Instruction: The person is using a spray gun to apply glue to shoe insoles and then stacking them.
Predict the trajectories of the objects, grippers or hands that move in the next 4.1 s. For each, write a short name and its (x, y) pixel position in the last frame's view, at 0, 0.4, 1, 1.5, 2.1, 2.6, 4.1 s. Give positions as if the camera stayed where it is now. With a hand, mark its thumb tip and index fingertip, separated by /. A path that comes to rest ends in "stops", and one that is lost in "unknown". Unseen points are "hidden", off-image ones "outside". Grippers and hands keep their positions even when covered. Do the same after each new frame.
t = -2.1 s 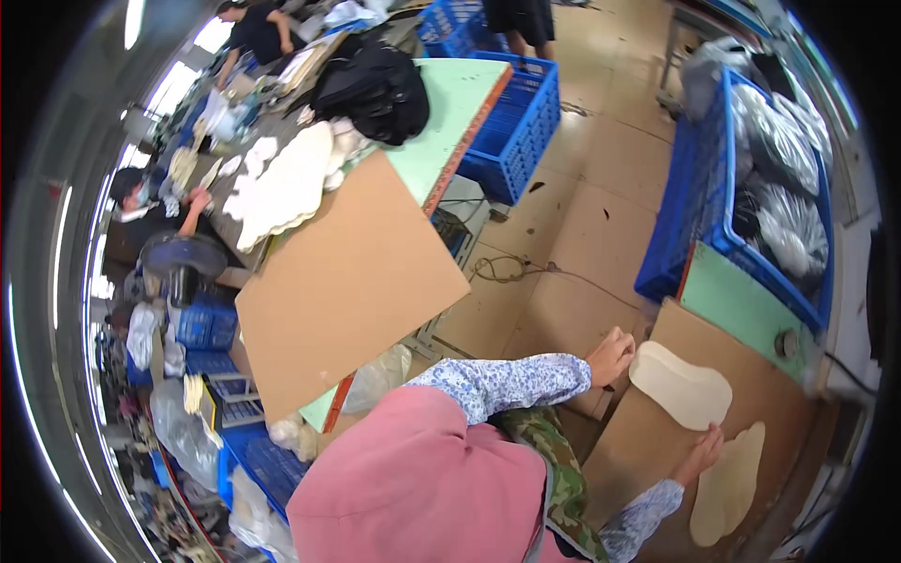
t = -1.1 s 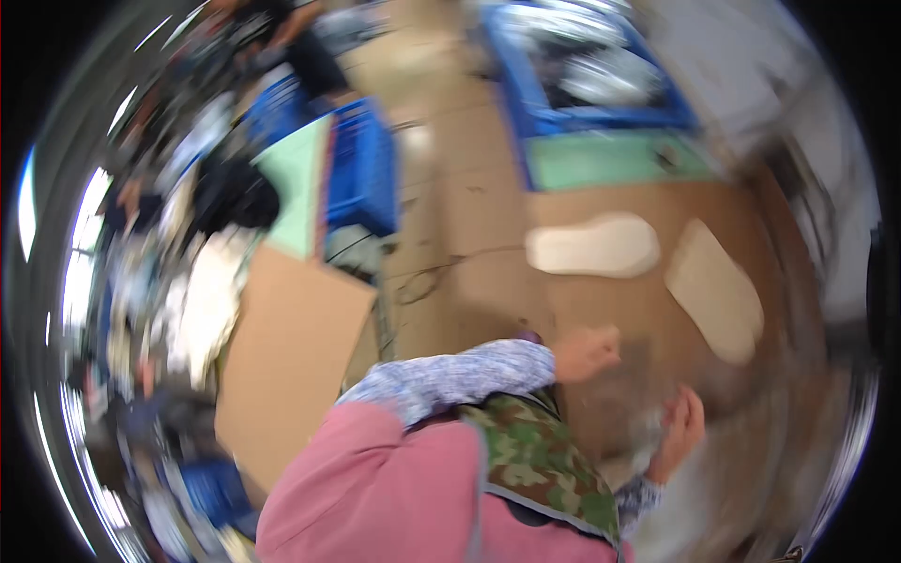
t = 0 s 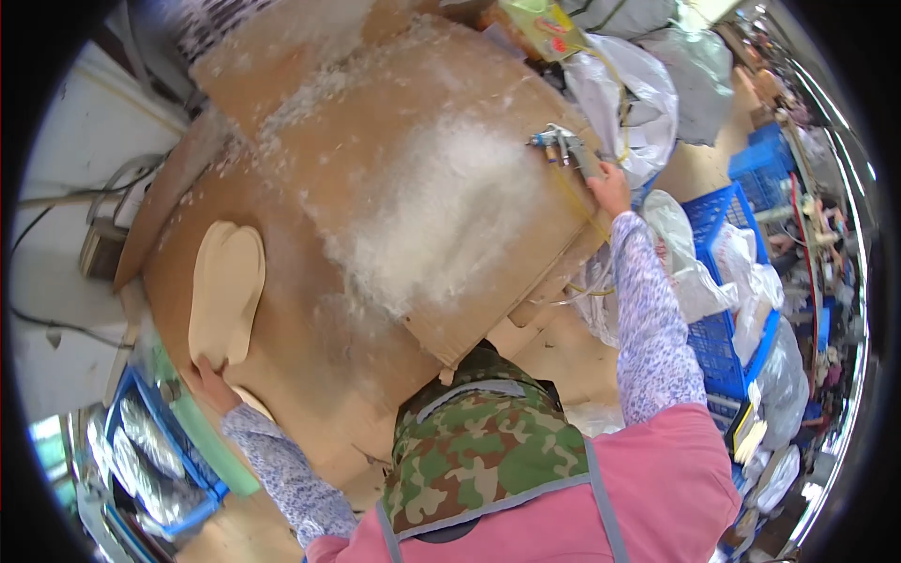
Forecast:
metal spray gun: (569, 148) (565, 136) (529, 257) (467, 306) (514, 219) (544, 208) (557, 213)
cream shoe insole: (237, 293) (376, 212) (456, 240) (457, 239) (459, 242) (459, 242) (450, 243)
left hand: (197, 354)/(192, 351) (311, 292)/(297, 274) (419, 316)/(406, 306) (425, 322)/(410, 308) (424, 325)/(413, 308) (422, 328)/(411, 308) (419, 307)/(409, 296)
right hand: (590, 178)/(601, 163) (579, 171)/(572, 159) (561, 293)/(548, 278) (514, 318)/(502, 298) (539, 242)/(533, 228) (560, 231)/(560, 220) (568, 239)/(567, 230)

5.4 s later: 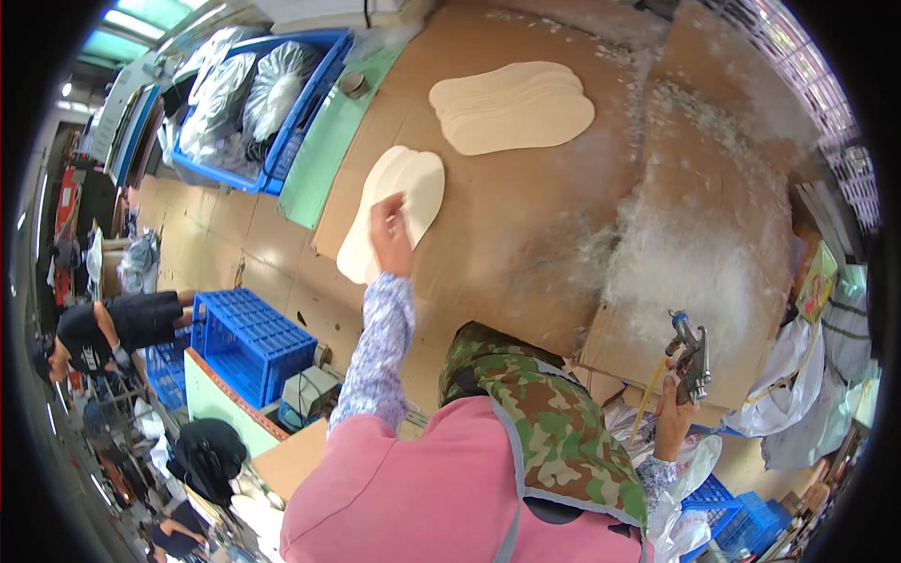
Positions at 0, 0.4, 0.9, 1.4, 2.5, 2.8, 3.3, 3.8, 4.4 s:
metal spray gun: (690, 355) (693, 389) (706, 400) (684, 393) (725, 373) (718, 387) (677, 391) (668, 390) (723, 395)
cream shoe insole: (520, 124) (520, 124) (635, 180) (664, 309) (663, 312) (664, 311) (665, 312) (668, 312) (662, 306)
left hand: (398, 213)/(401, 198) (458, 144)/(448, 125) (626, 154)/(625, 145) (619, 301)/(623, 282) (609, 308)/(614, 286) (608, 308)/(615, 285) (605, 310)/(612, 282) (601, 314)/(608, 282) (616, 301)/(624, 287)
right hand: (669, 379)/(678, 364) (670, 408)/(670, 403) (684, 416)/(687, 405) (669, 417)/(681, 399) (709, 388)/(718, 382) (702, 402)/(710, 397) (664, 412)/(677, 397) (655, 413)/(668, 397) (700, 410)/(694, 410)

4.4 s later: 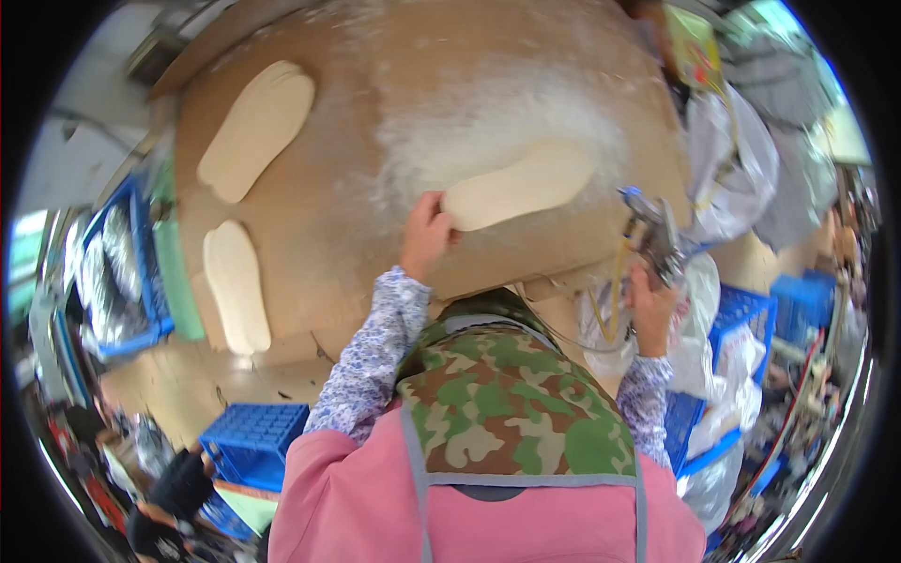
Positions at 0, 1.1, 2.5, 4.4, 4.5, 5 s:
metal spray gun: (655, 235) (544, 201) (661, 266) (619, 259) (603, 265) (552, 282)
cream shoe insole: (518, 186) (258, 271) stops
cream shoe insole: (263, 137) (263, 137) (565, 165) (540, 187) stops
left hand: (448, 218)/(454, 198) (248, 305)/(234, 297) (478, 175)/(485, 168) (452, 230)/(453, 205) (451, 230)/(453, 203) (451, 231)/(447, 200)
right hand: (634, 268)/(630, 270) (537, 240)/(541, 218) (644, 292)/(643, 276) (609, 289)/(618, 273) (596, 296)/(605, 276) (556, 312)/(561, 289)

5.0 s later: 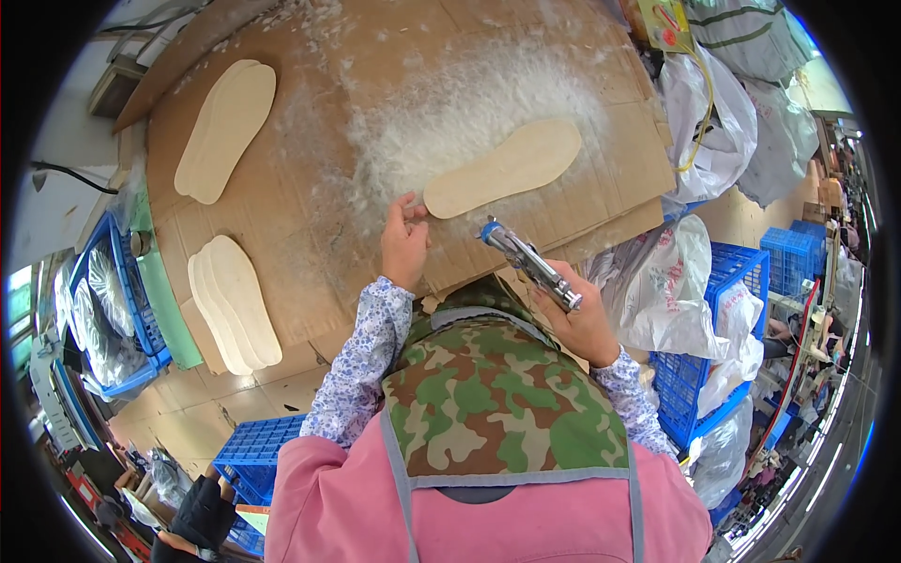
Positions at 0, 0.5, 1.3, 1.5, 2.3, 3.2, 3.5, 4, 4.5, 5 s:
metal spray gun: (531, 262) (628, 207) (558, 195) (523, 193) (578, 235) (605, 234) (597, 234) (518, 226) (570, 187) (623, 165)
cream shoe insole: (504, 166) (506, 166) (243, 266) (256, 287) stops
cream shoe insole: (231, 132) (231, 132) (231, 132) (231, 132) (231, 132) (387, 68) (499, 154) stops
left hand: (422, 226)/(413, 196) (429, 209)/(423, 188) (255, 341)/(236, 329) (280, 358)/(268, 354) (206, 186)/(194, 184) (307, 103)/(296, 66) (430, 183)/(423, 158) (430, 215)/(409, 188) (430, 204)/(414, 182) (432, 208)/(418, 185)
right hand: (539, 292)/(541, 267) (616, 241)/(622, 227) (560, 231)/(557, 200) (531, 229)/(527, 200) (567, 270)/(567, 252) (596, 267)/(594, 254) (591, 267)/(589, 251) (534, 257)/(531, 233) (575, 219)/(575, 200) (614, 195)/(619, 185)

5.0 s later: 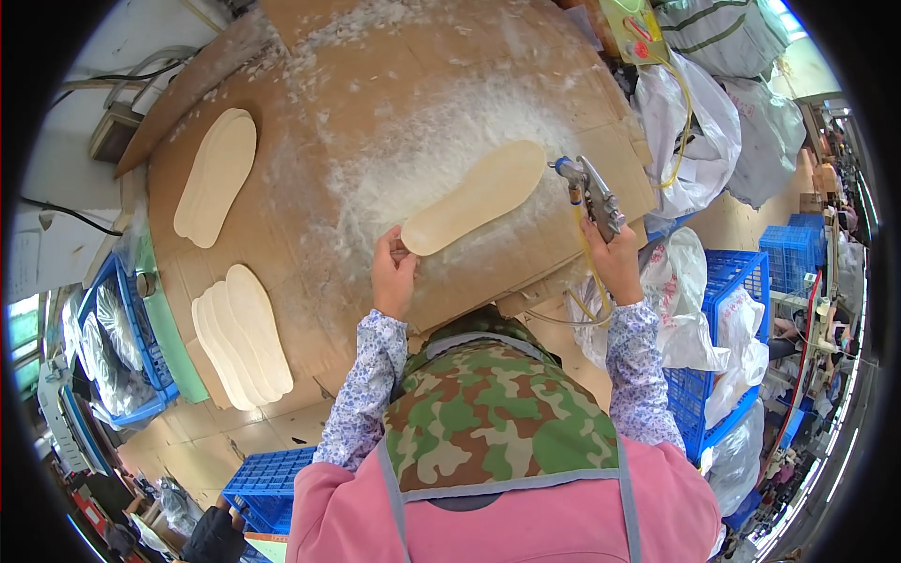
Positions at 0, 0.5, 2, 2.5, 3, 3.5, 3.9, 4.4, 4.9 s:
metal spray gun: (593, 193) (559, 250) (600, 214) (489, 217) (483, 232) (537, 267) (560, 260) (582, 269) (498, 276)
cream shoe insole: (476, 196) (476, 196) (385, 237) (274, 318) stops
cream shoe insole: (220, 180) (220, 180) (220, 180) (220, 180) (220, 180) (220, 180) (214, 173) (469, 110) (481, 201)
left hand: (412, 251)/(399, 229) (408, 259)/(399, 231) (337, 292)/(327, 250) (298, 389)/(278, 383) (229, 302)/(222, 291) (202, 237)/(190, 233) (198, 222)/(186, 218) (368, 184)/(368, 142) (414, 260)/(388, 226)
right hand: (585, 224)/(591, 214) (560, 279)/(565, 261) (597, 247)/(598, 219) (496, 252)/(490, 225) (488, 264)/(486, 244) (532, 297)/(528, 286) (555, 292)/(549, 281) (572, 301)/(567, 288) (510, 307)/(510, 278)

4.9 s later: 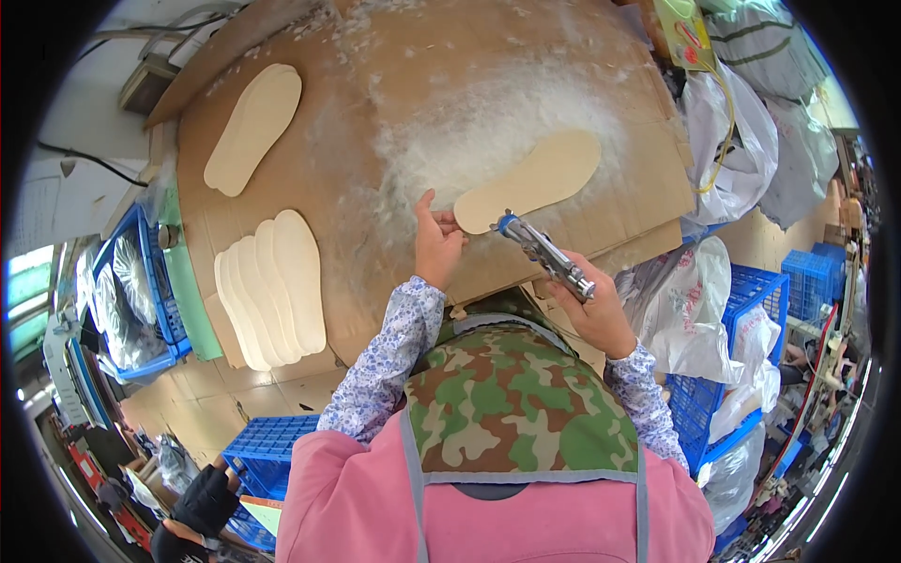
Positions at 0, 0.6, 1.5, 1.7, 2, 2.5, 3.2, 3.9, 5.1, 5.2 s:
metal spray gun: (545, 255) (588, 214) (629, 230) (607, 245) (565, 269) (602, 239) (609, 255) (530, 224) (588, 256) (594, 256)
cream shoe insole: (529, 180) (529, 181) (531, 181) (529, 181) (530, 182) (530, 183) (523, 185) (311, 284) stops
cream shoe insole: (258, 131) (258, 131) (258, 131) (258, 131) (258, 131) (258, 131) (258, 131) (258, 131) (261, 102) (314, 83)
left hand: (456, 231)/(433, 194) (460, 226)/(436, 194) (460, 226)/(436, 194) (459, 227)/(435, 195) (449, 241)/(436, 200) (453, 229)/(439, 199) (459, 226)/(459, 196) (335, 352)/(318, 350) (227, 145)/(219, 124) (256, 138)/(249, 110)
right hand: (554, 287)/(557, 258) (590, 245)/(594, 227) (621, 259)/(628, 247) (603, 275)/(609, 261) (568, 298)/(571, 275) (602, 271)/(607, 249) (609, 287)/(609, 271) (537, 261)/(532, 228) (582, 289)/(580, 273) (586, 289)/(585, 273)

